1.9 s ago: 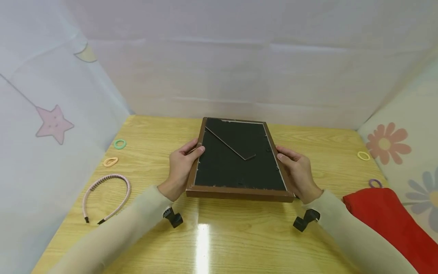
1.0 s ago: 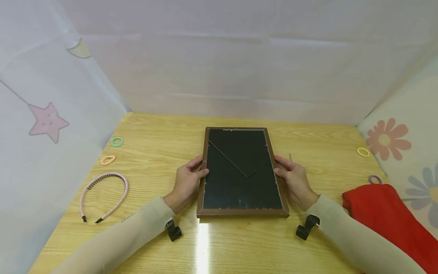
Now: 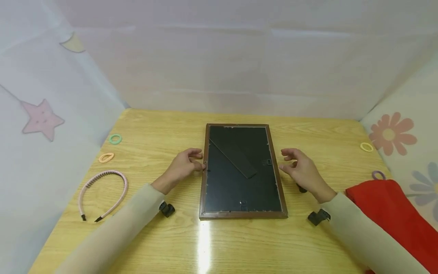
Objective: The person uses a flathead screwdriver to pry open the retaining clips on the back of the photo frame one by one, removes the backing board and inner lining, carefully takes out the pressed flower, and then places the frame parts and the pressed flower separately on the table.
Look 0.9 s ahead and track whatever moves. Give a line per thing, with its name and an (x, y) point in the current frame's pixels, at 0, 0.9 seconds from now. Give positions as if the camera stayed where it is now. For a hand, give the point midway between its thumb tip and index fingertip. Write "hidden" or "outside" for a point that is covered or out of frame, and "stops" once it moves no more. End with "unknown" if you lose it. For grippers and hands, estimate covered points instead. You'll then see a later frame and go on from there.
left hand: (197, 158) (202, 146)
right hand: (276, 158) (290, 180)

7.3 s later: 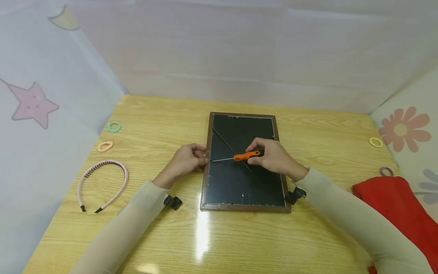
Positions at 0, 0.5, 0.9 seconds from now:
orange and black flathead screwdriver: (243, 157) (243, 159) (227, 145)
right hand: (242, 157) (241, 162) (222, 145)

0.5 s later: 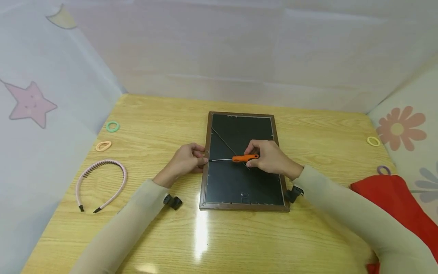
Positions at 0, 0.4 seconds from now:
orange and black flathead screwdriver: (242, 158) (226, 144)
right hand: (240, 161) (222, 144)

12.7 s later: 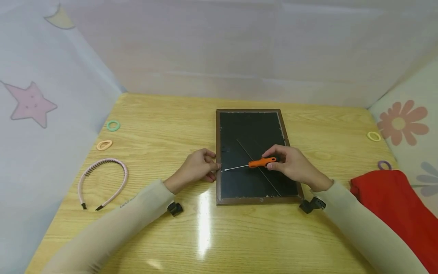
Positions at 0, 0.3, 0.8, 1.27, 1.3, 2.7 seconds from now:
orange and black flathead screwdriver: (258, 163) (258, 164) (256, 165) (247, 155) (245, 154) (257, 116)
left hand: (213, 162) (213, 164) (213, 165) (213, 166) (213, 166) (213, 129)
right hand: (259, 162) (260, 163) (256, 165) (245, 152) (243, 151) (257, 111)

